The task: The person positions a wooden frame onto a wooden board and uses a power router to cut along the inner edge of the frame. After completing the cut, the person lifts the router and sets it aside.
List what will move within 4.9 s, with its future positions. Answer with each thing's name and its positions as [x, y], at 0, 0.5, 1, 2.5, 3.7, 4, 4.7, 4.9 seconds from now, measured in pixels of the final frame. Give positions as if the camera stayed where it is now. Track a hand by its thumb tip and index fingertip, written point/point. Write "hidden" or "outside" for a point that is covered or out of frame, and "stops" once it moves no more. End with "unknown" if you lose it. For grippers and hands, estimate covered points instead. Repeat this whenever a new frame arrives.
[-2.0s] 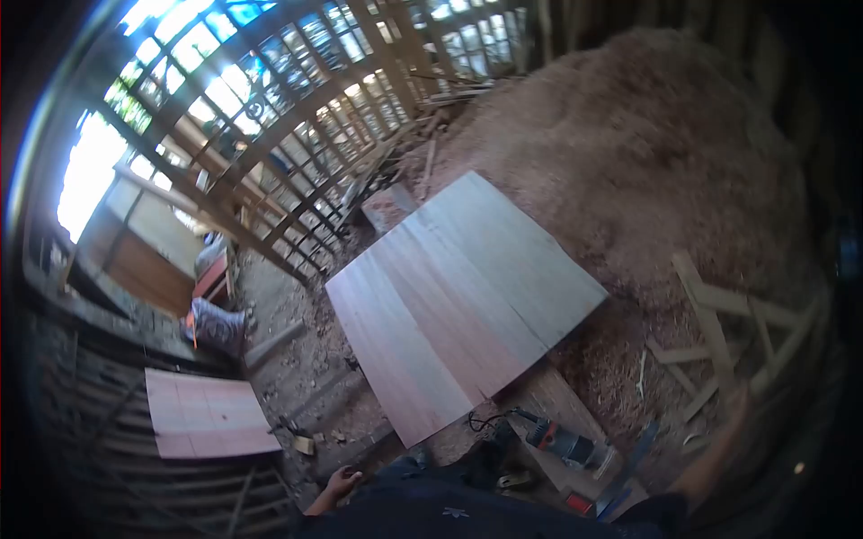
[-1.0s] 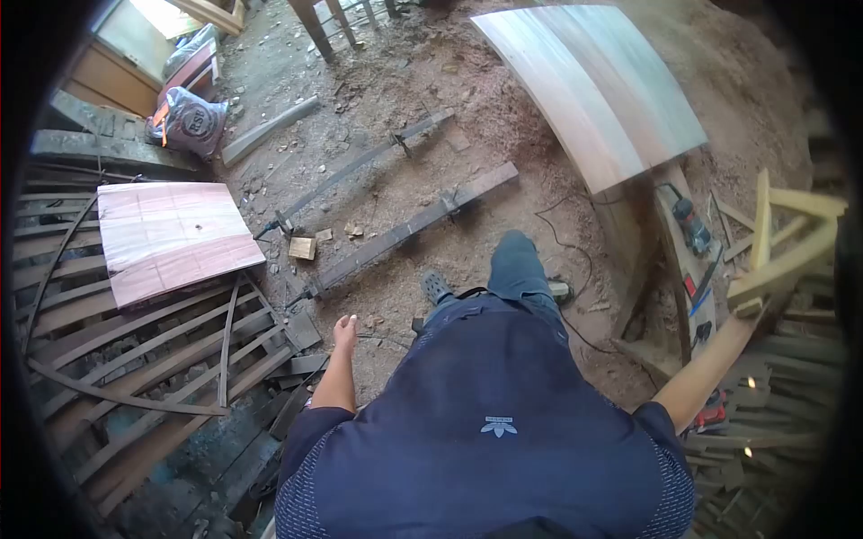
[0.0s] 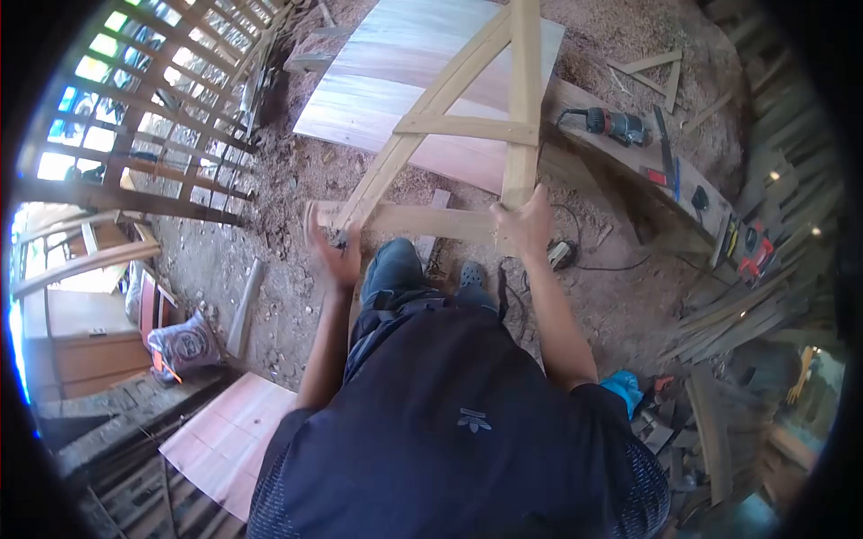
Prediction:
A-shaped wooden guide frame: [485, 129] [412, 144] [403, 134] [413, 108] [412, 109] [410, 108] stops
left hand: [359, 227]/[315, 206] [338, 161]/[331, 137] [330, 140]/[327, 122] [339, 120]/[338, 105] [333, 126]/[332, 107] [333, 126]/[331, 107] [319, 133]/[310, 117] [321, 133]/[315, 117]
right hand: [497, 205]/[530, 193] [391, 193]/[424, 192] [380, 179]/[415, 182] [394, 176]/[405, 177] [392, 180]/[397, 180] [393, 180]/[396, 180] [471, 306]/[463, 305] [499, 307]/[494, 304]

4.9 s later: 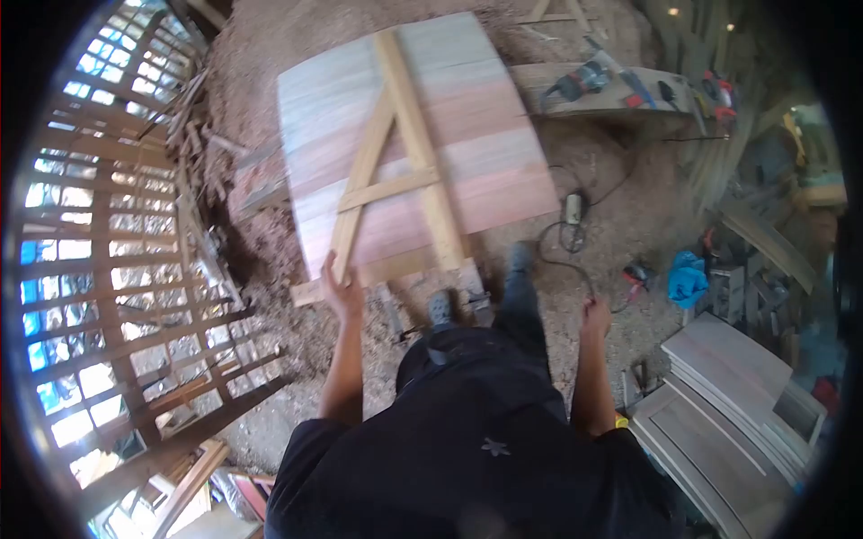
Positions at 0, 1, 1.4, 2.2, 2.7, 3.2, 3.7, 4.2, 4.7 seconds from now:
gray and red corded router: [583, 82] [583, 85] [666, 163] [673, 394] [598, 408] [528, 502] [508, 518] [596, 481] [594, 366]
left hand: [352, 266]/[333, 254] [445, 340]/[425, 339] [464, 280]/[450, 268] [660, 435]/[700, 398] [642, 440]/[644, 407] outside/[547, 531] [442, 538]/[460, 535] [585, 520]/[602, 530] [486, 394]/[480, 372]
right hand: [597, 293]/[591, 293] [605, 92]/[581, 76] [681, 161]/[665, 142] [679, 366]/[696, 364] [594, 403]/[604, 366] [535, 487]/[550, 479] [511, 498]/[530, 515] [586, 454]/[644, 457] [549, 351]/[609, 337]

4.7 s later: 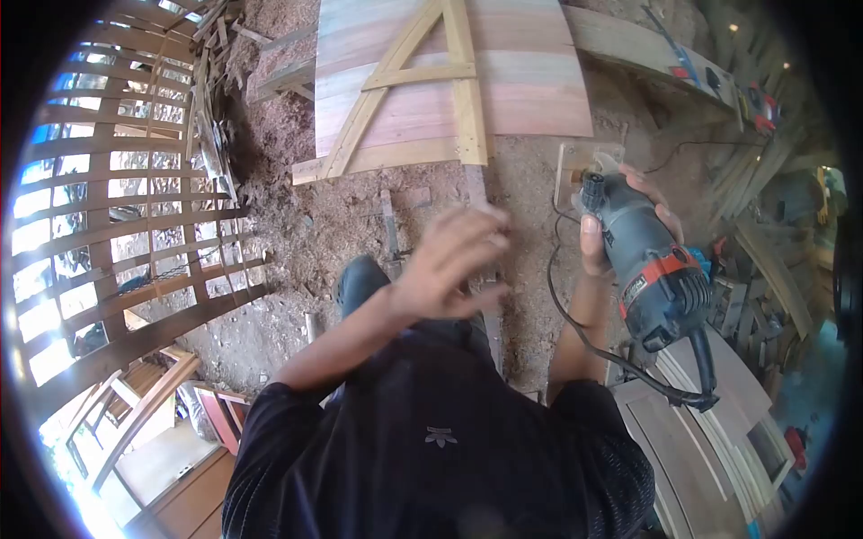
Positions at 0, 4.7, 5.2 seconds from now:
gray and red corded router: [642, 249] hidden [537, 124]

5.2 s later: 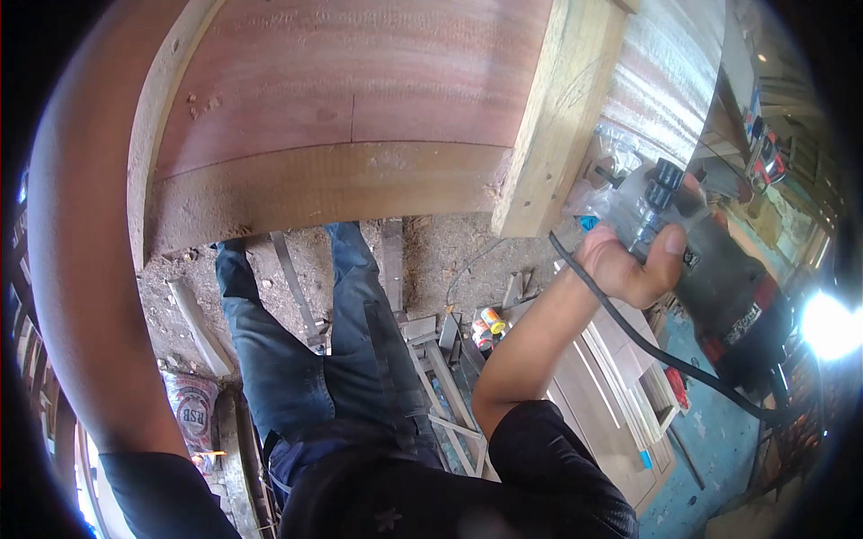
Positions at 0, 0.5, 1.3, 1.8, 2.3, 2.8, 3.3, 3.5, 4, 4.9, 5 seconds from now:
gray and red corded router: [708, 269] [705, 274] [702, 273] [704, 268] [707, 261] [709, 256] [713, 250] [715, 247] [716, 237] [733, 229] [732, 227]
right hand: [669, 230]/[702, 183] [668, 236]/[720, 205] [665, 233]/[720, 205] [666, 231]/[710, 197] [669, 219]/[713, 187] [672, 214]/[717, 187] [671, 208]/[724, 181] [675, 204]/[724, 179] [683, 195]/[723, 163] [693, 162]/[731, 162] [692, 155]/[725, 154]

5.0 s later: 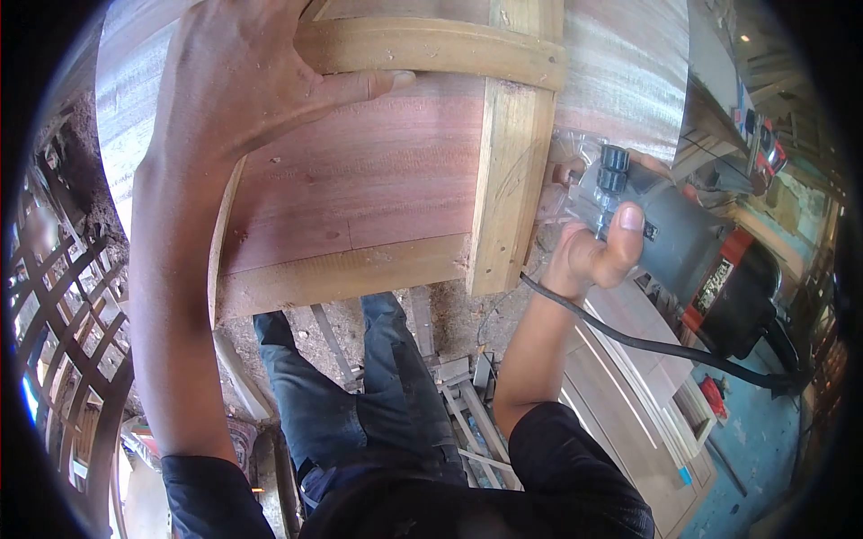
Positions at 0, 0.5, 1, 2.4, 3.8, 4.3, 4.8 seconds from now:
gray and red corded router: [685, 248] [690, 226] [690, 189] [707, 153] [712, 107] [711, 90] [710, 80]
left hand: [377, 65]/outside [373, 63]/outside [379, 48]/outside [387, 59]/outside [364, 55]/outside [358, 54]/outside [355, 56]/outside
right hand: [626, 197]/[680, 176] [628, 185]/[688, 160] [651, 156]/[673, 123] [646, 104]/[698, 97] [657, 66]/[670, 48] [652, 42]/[685, 38] [649, 36]/[666, 26]

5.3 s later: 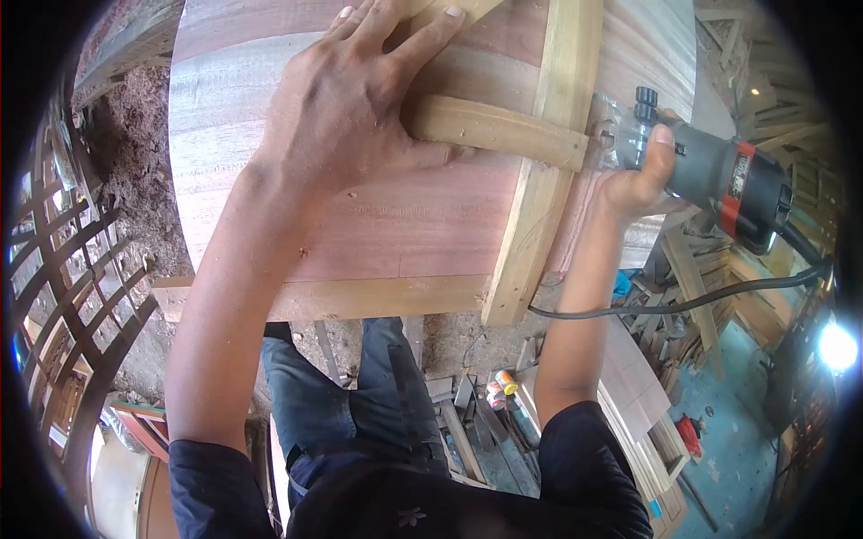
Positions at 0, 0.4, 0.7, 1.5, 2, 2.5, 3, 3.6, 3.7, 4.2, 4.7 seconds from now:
gray and red corded router: [701, 168] [702, 159] [703, 147] [705, 125] [705, 127] [705, 126] [706, 116] [708, 101] [713, 97] [721, 84] [721, 72]
left hand: [437, 130]/[463, 2] [445, 128]/outside [467, 129]/outside [453, 123]/outside [463, 129]/outside [462, 136]/[468, 2] [443, 144]/[465, 10] [454, 145]/[461, 8] [452, 140]/[464, 2] [449, 127]/outside [455, 127]/outside
right hand: [661, 133]/[673, 117] [661, 123]/[676, 109] [661, 109]/[679, 105] [664, 83]/[688, 94] [665, 84]/[689, 94] [668, 85]/[689, 94] [666, 76]/[690, 86] [667, 57]/[699, 73] [673, 53]/[702, 69] [680, 39]/[707, 55] [683, 31]/[707, 46]

